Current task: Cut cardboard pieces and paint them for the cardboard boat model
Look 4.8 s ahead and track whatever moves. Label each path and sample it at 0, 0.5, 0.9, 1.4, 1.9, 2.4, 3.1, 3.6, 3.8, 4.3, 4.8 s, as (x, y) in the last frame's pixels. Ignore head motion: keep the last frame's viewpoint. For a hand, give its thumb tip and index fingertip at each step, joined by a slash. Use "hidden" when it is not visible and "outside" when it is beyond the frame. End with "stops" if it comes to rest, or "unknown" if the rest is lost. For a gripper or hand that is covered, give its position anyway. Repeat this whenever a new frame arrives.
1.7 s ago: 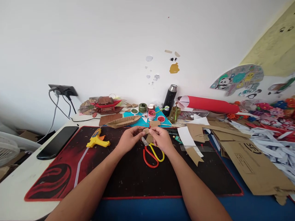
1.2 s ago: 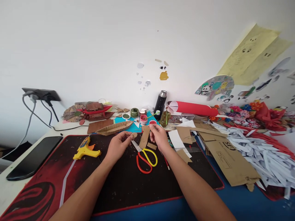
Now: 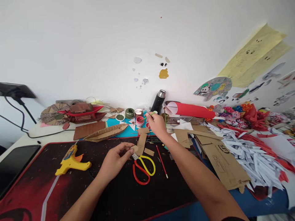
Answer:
small round cardboard piece: (135, 149) (133, 155) (132, 159) (131, 165) stops
green-handled paintbrush: (153, 113) (158, 116) (159, 121) (160, 141) (158, 156) (151, 158) (151, 159) (151, 159) (153, 157) (152, 158) (152, 160)
red and yellow scissors: (141, 165) (140, 162) (147, 157) stops
left hand: (135, 150)/(135, 148) (142, 167)/(139, 170) (147, 160)/(145, 163) (130, 163)/(131, 164) (129, 167)/(129, 164) stops
right hand: (147, 113)/(146, 118) (152, 113)/(149, 118) (153, 114)/(150, 120) (166, 129)/(162, 138) (161, 148)/(157, 156) (151, 152)/(146, 160) (150, 154)/(145, 162) (151, 153)/(146, 162) (153, 151)/(148, 159) (153, 151)/(149, 160) (153, 153)/(148, 163)

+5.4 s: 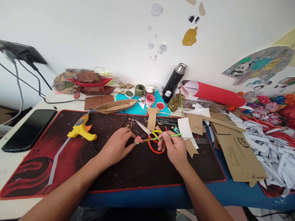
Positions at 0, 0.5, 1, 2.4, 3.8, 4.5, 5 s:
right hand: (164, 132)/(157, 140) (164, 132)/(158, 140) (162, 131)/(157, 139) (164, 130)/(158, 137) (170, 133)/(163, 141) (171, 134)/(164, 143) (168, 134)/(161, 142)

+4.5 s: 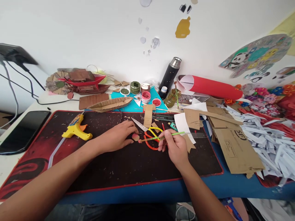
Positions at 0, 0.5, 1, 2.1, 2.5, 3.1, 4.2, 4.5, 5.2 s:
right hand: (166, 130)/(159, 139) (162, 129)/(157, 138) (163, 129)/(158, 138) (159, 127)/(154, 135) (161, 127)/(155, 134) (161, 128)/(156, 137) (161, 127)/(155, 135) (163, 126)/(157, 134) (162, 129)/(156, 137)

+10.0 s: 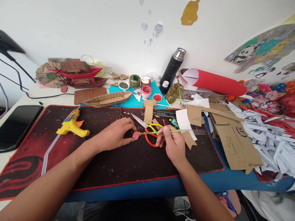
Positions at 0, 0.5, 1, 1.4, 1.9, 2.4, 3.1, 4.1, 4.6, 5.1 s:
left hand: (135, 138)/(135, 133) (135, 137)/(136, 133) (134, 138)/(136, 133) (134, 138)/(135, 133) (134, 138)/(135, 133) (133, 140)/(134, 131) (131, 133)/(137, 132) stops
right hand: (164, 126)/(158, 134) (164, 129)/(157, 138) (165, 128)/(158, 136) (164, 128)/(157, 137) (167, 126)/(161, 135) (169, 127)/(162, 135) (171, 128)/(164, 136) (167, 129)/(160, 137) (159, 128)/(152, 135) (166, 127)/(159, 134)

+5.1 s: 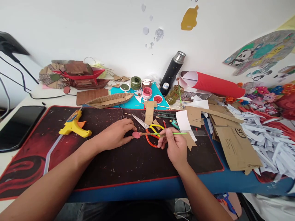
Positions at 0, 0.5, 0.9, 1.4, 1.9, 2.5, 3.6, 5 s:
green-handled paintbrush: (162, 134) (164, 134) (161, 135) (163, 136) (164, 136) (166, 137) (168, 137) (159, 134)
left hand: (133, 135)/(136, 133) (134, 135)/(136, 133) (133, 135)/(136, 133) (131, 133)/(140, 128) (136, 129)/(138, 130) (138, 136)/(140, 124) (134, 137)/(143, 127) (134, 136)/(143, 125)
right hand: (167, 128)/(159, 135) (168, 128)/(161, 137) (165, 129)/(158, 137) (169, 129)/(162, 137) (170, 129)/(163, 137) (172, 130)/(164, 138) (177, 129)/(168, 136) (165, 128)/(157, 135)

